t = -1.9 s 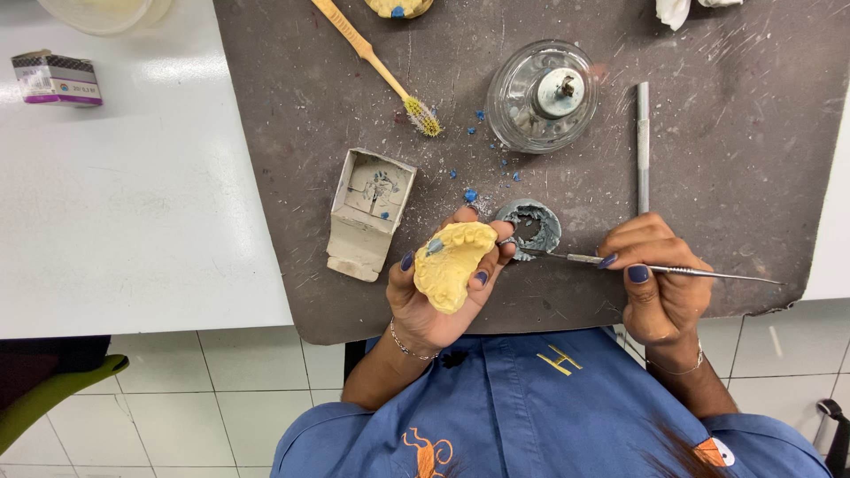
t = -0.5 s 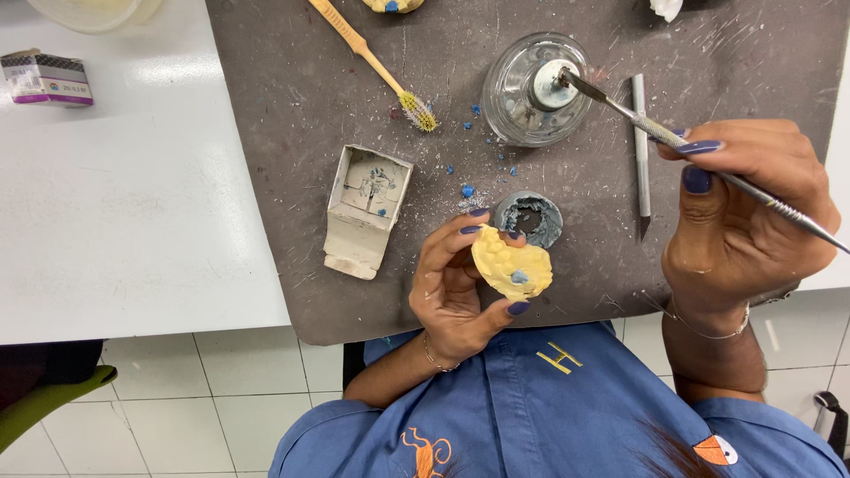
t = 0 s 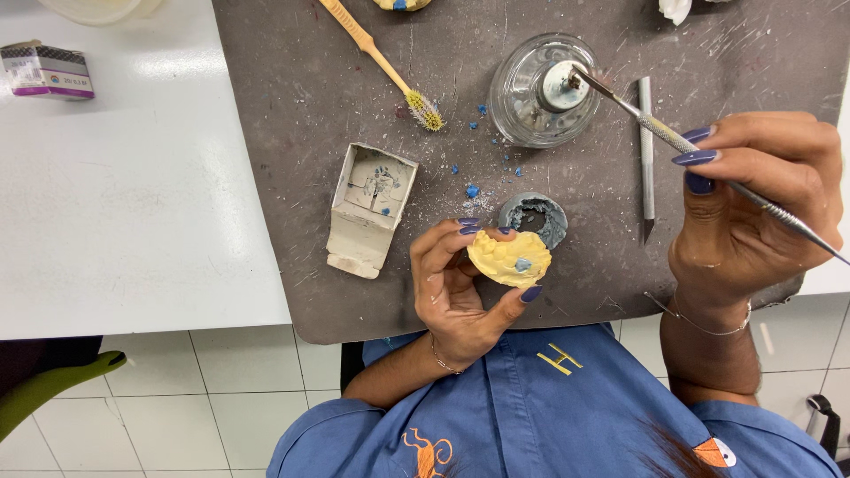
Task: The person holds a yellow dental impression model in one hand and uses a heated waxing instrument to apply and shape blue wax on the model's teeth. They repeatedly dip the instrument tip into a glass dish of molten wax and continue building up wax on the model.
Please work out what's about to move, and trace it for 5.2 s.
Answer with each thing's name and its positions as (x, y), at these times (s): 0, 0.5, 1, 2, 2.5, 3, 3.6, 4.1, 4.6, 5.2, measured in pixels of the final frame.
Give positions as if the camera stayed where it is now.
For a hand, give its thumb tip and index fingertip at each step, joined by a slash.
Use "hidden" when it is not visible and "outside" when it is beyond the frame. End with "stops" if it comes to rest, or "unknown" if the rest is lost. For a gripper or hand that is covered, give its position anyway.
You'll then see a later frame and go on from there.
yellow dental model: (510, 258) (507, 252) (516, 252) (517, 254) (517, 255) (517, 255) (517, 255) (515, 255) (505, 254) (525, 284)
metal waxing instrument: (715, 166) (708, 251) (701, 254) (697, 256) (697, 259) (697, 267) (697, 268) (718, 264) (718, 179) (692, 187)
left hand: (532, 290)/(476, 233) (532, 279)/(475, 234) (537, 280)/(485, 238) (536, 281)/(485, 240) (537, 283)/(483, 243) (538, 284)/(484, 244) (536, 282)/(485, 243) (534, 283)/(484, 244) (529, 282)/(471, 237) (547, 321)/(495, 265)
right hand: (683, 160)/(707, 156) (706, 250)/(752, 224) (676, 256)/(735, 220) (675, 256)/(725, 222) (671, 255)/(723, 223) (665, 262)/(725, 227) (670, 264)/(726, 237) (729, 264)/(728, 237) (693, 177)/(727, 168) (655, 179)/(690, 175)

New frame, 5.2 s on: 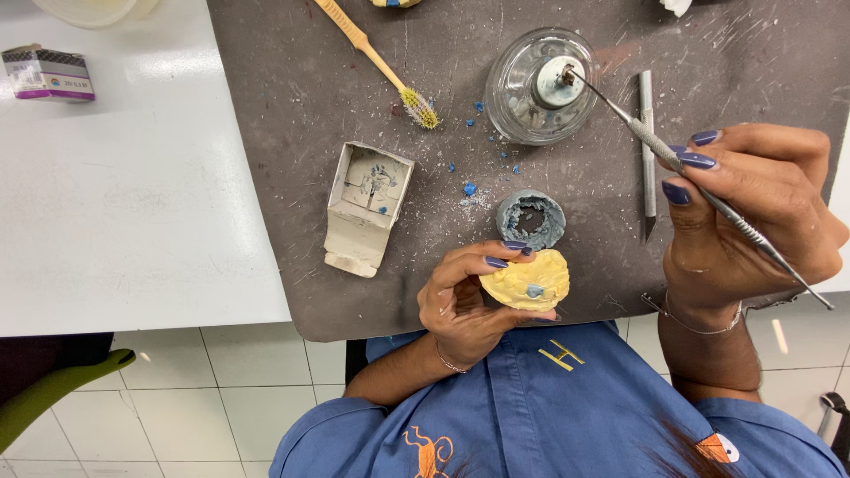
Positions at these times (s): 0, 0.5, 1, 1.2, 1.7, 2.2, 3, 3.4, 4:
yellow dental model: (527, 281) (523, 282) (502, 257) (501, 253) (508, 251) (512, 241) (507, 250) (514, 259) (522, 263)
metal waxing instrument: (697, 183) (697, 175) (698, 275) (684, 273) (679, 262) (672, 245) (734, 157) (722, 146) (726, 242)
left hand: (549, 318)/(496, 262) (541, 321)/(492, 267) (519, 290)/(465, 250) (518, 283)/(465, 244) (521, 283)/(474, 241) (528, 272)/(484, 225) (522, 280)/(475, 234) (523, 291)/(485, 237) (521, 292)/(482, 245)
right hand: (659, 175)/(695, 170) (663, 169)/(691, 163) (674, 273)/(685, 265) (662, 273)/(673, 265) (658, 263)/(668, 263) (660, 247)/(662, 245) (729, 160)/(757, 160) (717, 146)/(768, 132) (742, 210)/(748, 199)

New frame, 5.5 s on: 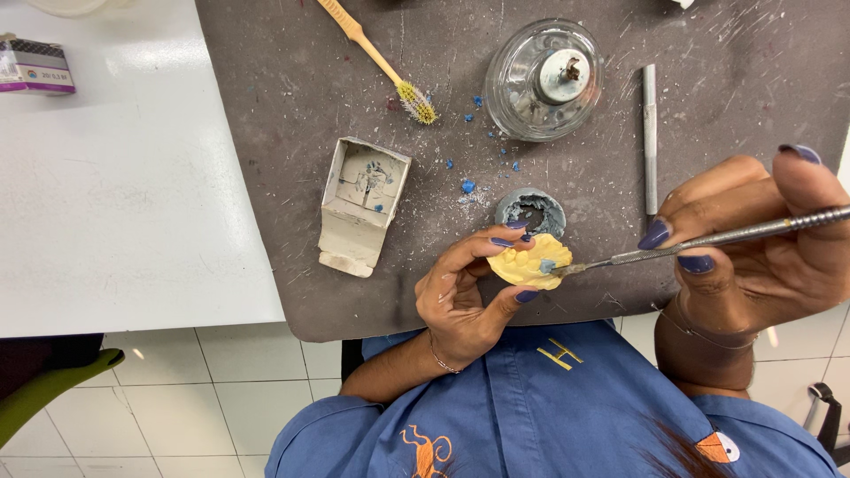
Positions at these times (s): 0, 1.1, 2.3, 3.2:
metal waxing instrument: (711, 240) (711, 223) (697, 155) (699, 146)
right hand: (684, 237)/(778, 157) (689, 228)/(779, 140) (668, 181)/(702, 112) (668, 168)/(702, 130)

